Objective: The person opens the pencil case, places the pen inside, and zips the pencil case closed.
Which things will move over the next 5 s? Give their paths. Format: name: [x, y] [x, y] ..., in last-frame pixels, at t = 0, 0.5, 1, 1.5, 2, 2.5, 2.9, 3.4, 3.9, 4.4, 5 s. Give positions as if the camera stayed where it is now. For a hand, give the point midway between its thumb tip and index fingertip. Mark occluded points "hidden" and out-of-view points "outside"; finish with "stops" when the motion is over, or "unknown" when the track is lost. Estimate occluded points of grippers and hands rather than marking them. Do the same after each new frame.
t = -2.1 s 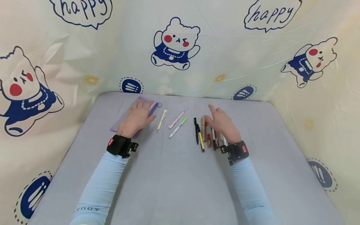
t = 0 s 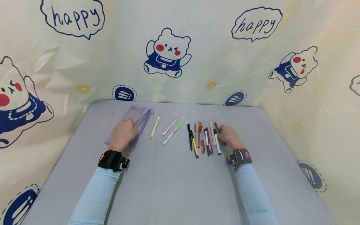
purple mesh pencil case: [134, 124] [138, 127] stops
brown pen: [218, 132] [220, 132] [221, 132] [218, 129] [207, 126] [182, 123] [162, 123] [154, 124] [148, 125] hidden hidden
right hand: [214, 135] [214, 133] [215, 133] [212, 129] [201, 124] [175, 123] [155, 123] [147, 124] [141, 124] [142, 122] [146, 121]

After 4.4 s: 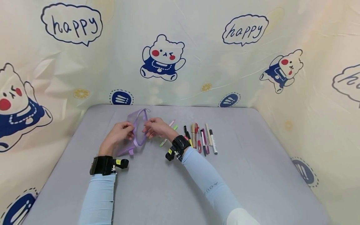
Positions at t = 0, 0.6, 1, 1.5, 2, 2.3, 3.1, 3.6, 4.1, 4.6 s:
right hand: [139, 125] [143, 123] [155, 123] [176, 127] [188, 132] [197, 131] [207, 135] [207, 137] [208, 136] [207, 132]

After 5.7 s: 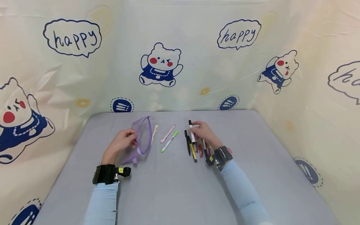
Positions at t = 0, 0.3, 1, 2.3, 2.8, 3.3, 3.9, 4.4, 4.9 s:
white marker with black cap: [192, 133] [185, 133] [170, 135] [148, 135] hidden hidden hidden hidden hidden
right hand: [186, 127] [179, 128] [164, 132] [142, 133] [143, 132] [149, 130] [166, 126] [183, 128] [193, 131]

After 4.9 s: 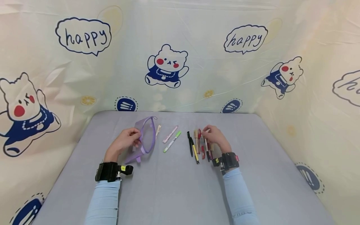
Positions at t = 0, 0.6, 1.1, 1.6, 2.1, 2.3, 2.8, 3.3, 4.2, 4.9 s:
cream pen: [212, 139] [212, 139] [212, 140] [212, 140] [210, 137] [208, 135] [202, 133] [191, 131] [169, 132] [159, 133]
right hand: [197, 133] [206, 135] [206, 139] [206, 139] [204, 134] [203, 132] [196, 130] [186, 128] [164, 129] [153, 130]

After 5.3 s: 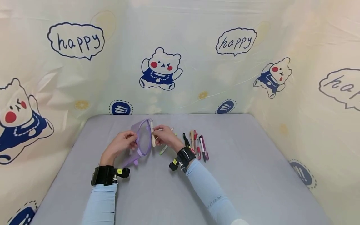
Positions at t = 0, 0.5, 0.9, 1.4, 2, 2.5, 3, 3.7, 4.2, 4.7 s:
magenta pen: [205, 147] [205, 147] [205, 147] [205, 147] [205, 147] [203, 148] [203, 146] [200, 140] [195, 136] [186, 135]
right hand: [146, 133] [141, 133] [146, 132] [171, 131] [198, 139] [198, 144] [197, 145] [196, 137] [190, 133] [182, 131]

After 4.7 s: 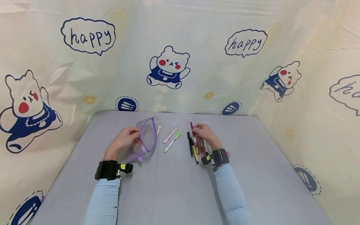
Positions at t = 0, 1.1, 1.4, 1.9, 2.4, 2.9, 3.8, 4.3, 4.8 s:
magenta pen: [193, 134] [170, 135] [162, 135] [155, 135] [146, 137] hidden hidden hidden hidden
right hand: [187, 130] [163, 131] [155, 132] [149, 132] [146, 131] [152, 132] [173, 134] [183, 137] [197, 140]

